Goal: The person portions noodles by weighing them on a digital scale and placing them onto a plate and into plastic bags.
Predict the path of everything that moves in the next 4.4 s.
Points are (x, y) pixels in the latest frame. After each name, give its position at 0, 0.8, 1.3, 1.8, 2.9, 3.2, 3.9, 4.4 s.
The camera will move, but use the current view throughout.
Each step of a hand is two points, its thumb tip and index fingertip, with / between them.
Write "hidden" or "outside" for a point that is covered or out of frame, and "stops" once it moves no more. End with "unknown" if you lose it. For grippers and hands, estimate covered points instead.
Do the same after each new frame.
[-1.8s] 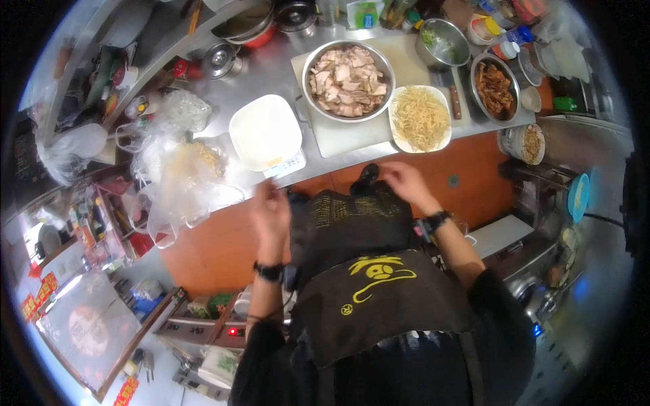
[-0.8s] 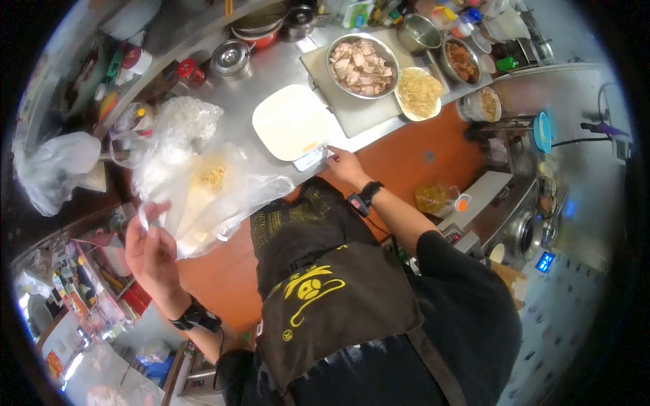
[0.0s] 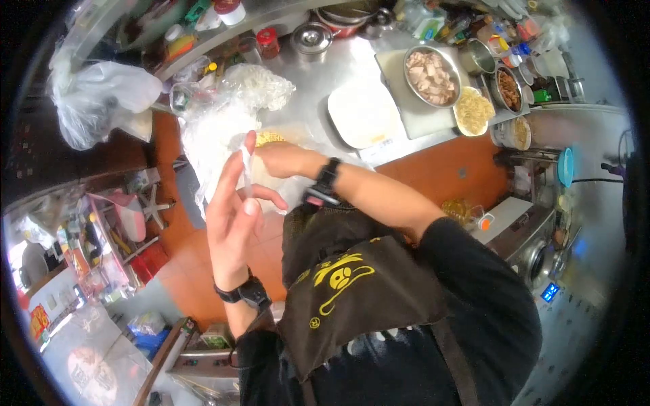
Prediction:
thin clear plastic bag: (269, 167) (246, 143) (251, 141) (258, 144) (259, 142) (264, 141) (276, 139) (277, 163)
handful of yellow noodles: hidden hidden hidden (272, 151) (274, 151) (290, 147) (319, 121) (367, 113)
left hand: (250, 196)/(243, 143) (294, 201)/(267, 168) (223, 156)/(218, 151) (240, 152)/(234, 141) (239, 157)/(237, 141) (237, 148)/(234, 131) (246, 145)/(243, 134) (229, 174)/(223, 161)
right hand: (274, 163)/(269, 161) (241, 116)/(232, 109) (268, 159)/(263, 154) (275, 144)/(274, 140) (270, 153)/(273, 151) (285, 144)/(284, 141) (313, 121)/(301, 112) (368, 106)/(365, 93)

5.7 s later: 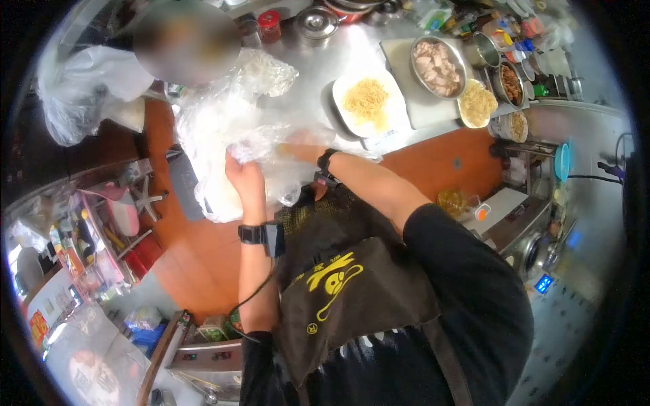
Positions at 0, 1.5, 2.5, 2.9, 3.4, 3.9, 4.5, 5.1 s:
thin clear plastic bag: (272, 147) (285, 138) (217, 270) (200, 299) (184, 259) hidden hidden hidden
left hand: (249, 153)/(245, 137) (245, 146)/(239, 126) (241, 277)/(227, 269) (201, 307)/(198, 303) (184, 269)/(186, 265) (193, 240)/(198, 240) (228, 227)/(230, 229) (341, 188)/(338, 192)
right hand: (286, 146)/(284, 144) (353, 122)/(352, 115) (225, 289)/(222, 286) (188, 235)/(187, 232) (186, 235)/(182, 230) (197, 243)/(192, 236) (287, 250)/(290, 230) (418, 194)/(418, 198)

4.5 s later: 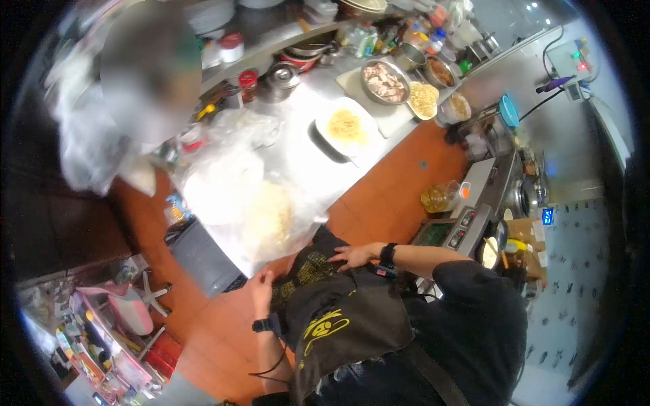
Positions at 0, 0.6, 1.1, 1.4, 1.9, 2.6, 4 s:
large bag of yellow noodles: hidden hidden hidden hidden (354, 164) (323, 145) (418, 200)
steel refrigerator door: hidden hidden hidden (374, 173) (384, 219) (358, 262) (369, 217)
left hand: (270, 272)/(271, 275) (361, 203)/(358, 210) (416, 156)/(398, 149) (425, 126)/(409, 127) (436, 229)/(430, 231) (431, 263)/(430, 266) (432, 247)/(427, 246)
right hand: (339, 272)/(332, 256) (423, 186)/(424, 190) (463, 147)/(461, 146) (461, 138)/(457, 136) (418, 164)/(413, 164) (316, 134)/(311, 134) (428, 186)/(426, 189)

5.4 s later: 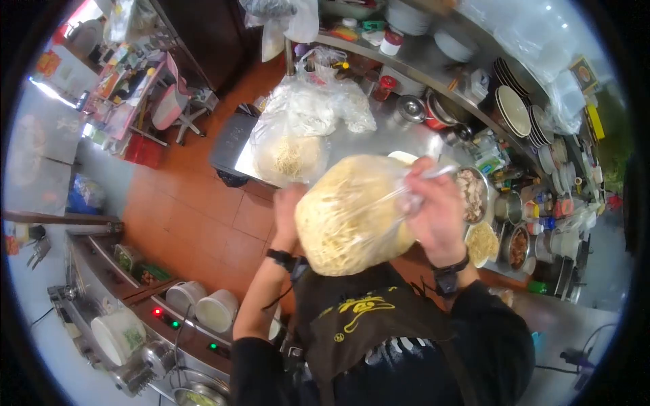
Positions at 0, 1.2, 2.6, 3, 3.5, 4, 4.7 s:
large bag of yellow noodles: (355, 215) (313, 89) (324, 108) (334, 108) (342, 115) (340, 108) (339, 115)
small bag of pale noodles: (289, 157) (277, 149) (291, 169) (285, 166) stops
left hand: (293, 205)/(277, 186) (271, 170)/(271, 175) (292, 162)/(304, 144) (328, 114)/(332, 104) (340, 101)/(341, 107) (341, 96)/(345, 104) (324, 104)/(329, 100)
right hand: (402, 187)/(403, 181) (290, 130)/(283, 125) (329, 105)/(329, 105) (349, 115)/(353, 113) (340, 114)/(344, 116) (350, 105)/(355, 95) (354, 124)/(355, 119)

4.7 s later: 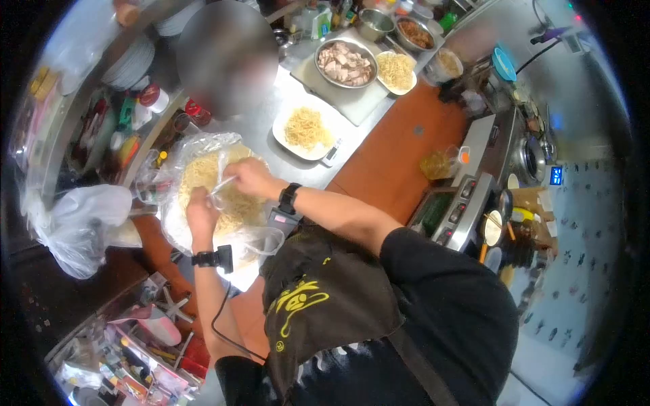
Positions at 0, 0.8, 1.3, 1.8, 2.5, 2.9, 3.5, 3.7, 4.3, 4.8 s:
large bag of yellow noodles: (221, 188) (198, 197) (203, 199) (181, 223) (199, 213) (189, 233) (191, 232) (198, 221) (219, 196) (223, 190)
large handful of yellow noodles: hidden hidden hidden hidden (201, 222) (187, 213) (173, 192) (184, 118) (316, 99) (306, 123)
left hand: (204, 200)/(202, 194) (130, 257)/(139, 246) (164, 251)/(163, 227) (149, 274)/(153, 242) (152, 260)/(148, 232) (150, 266)/(145, 240) (150, 264)/(145, 237) (147, 263)/(145, 235) (151, 257)/(149, 233) (155, 257)/(155, 232)
right hand: (238, 174)/(232, 170) (223, 123)/(205, 121) (209, 235)/(182, 220) (192, 219)/(184, 219) (206, 215)/(189, 216) (200, 201)/(179, 207) (180, 191)/(144, 193) (186, 118)/(138, 91) (325, 94)/(311, 83) (307, 132)/(297, 112)

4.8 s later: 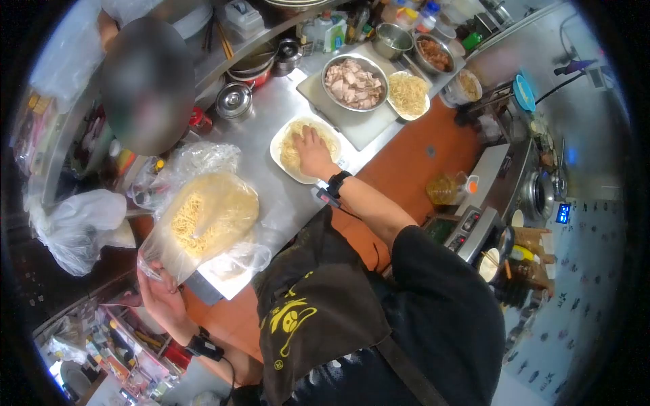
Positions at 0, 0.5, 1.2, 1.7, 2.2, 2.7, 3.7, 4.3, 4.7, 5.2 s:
large bag of yellow noodles: (208, 215) (206, 223) (178, 252) (167, 263) (172, 256) (169, 271) (198, 232) (209, 219) (209, 221) (214, 221)
large handful of yellow noodles: (305, 145) (300, 148) (283, 166) (283, 166) (283, 166) (283, 166) (283, 166) hidden hidden hidden
small handful of yellow noodles: hidden hidden hidden hidden (185, 251) (144, 269) (285, 147) (303, 148) stops
left hand: (140, 275)/(141, 250) (143, 279)/(144, 255) (145, 291)/(148, 265) (149, 292)/(150, 267) (144, 290)/(145, 264) (137, 288)/(137, 266) (137, 282)/(137, 258) (142, 277)/(146, 257) stops
right hand: (304, 156)/(296, 134) (311, 167)/(302, 130) (222, 221)/(215, 210) (207, 232)/(202, 225) (192, 252)/(188, 249) (149, 262)/(136, 259) (295, 139)/(277, 127) (307, 153)/(294, 137) (312, 146)/(302, 143) (322, 148)/(317, 135)

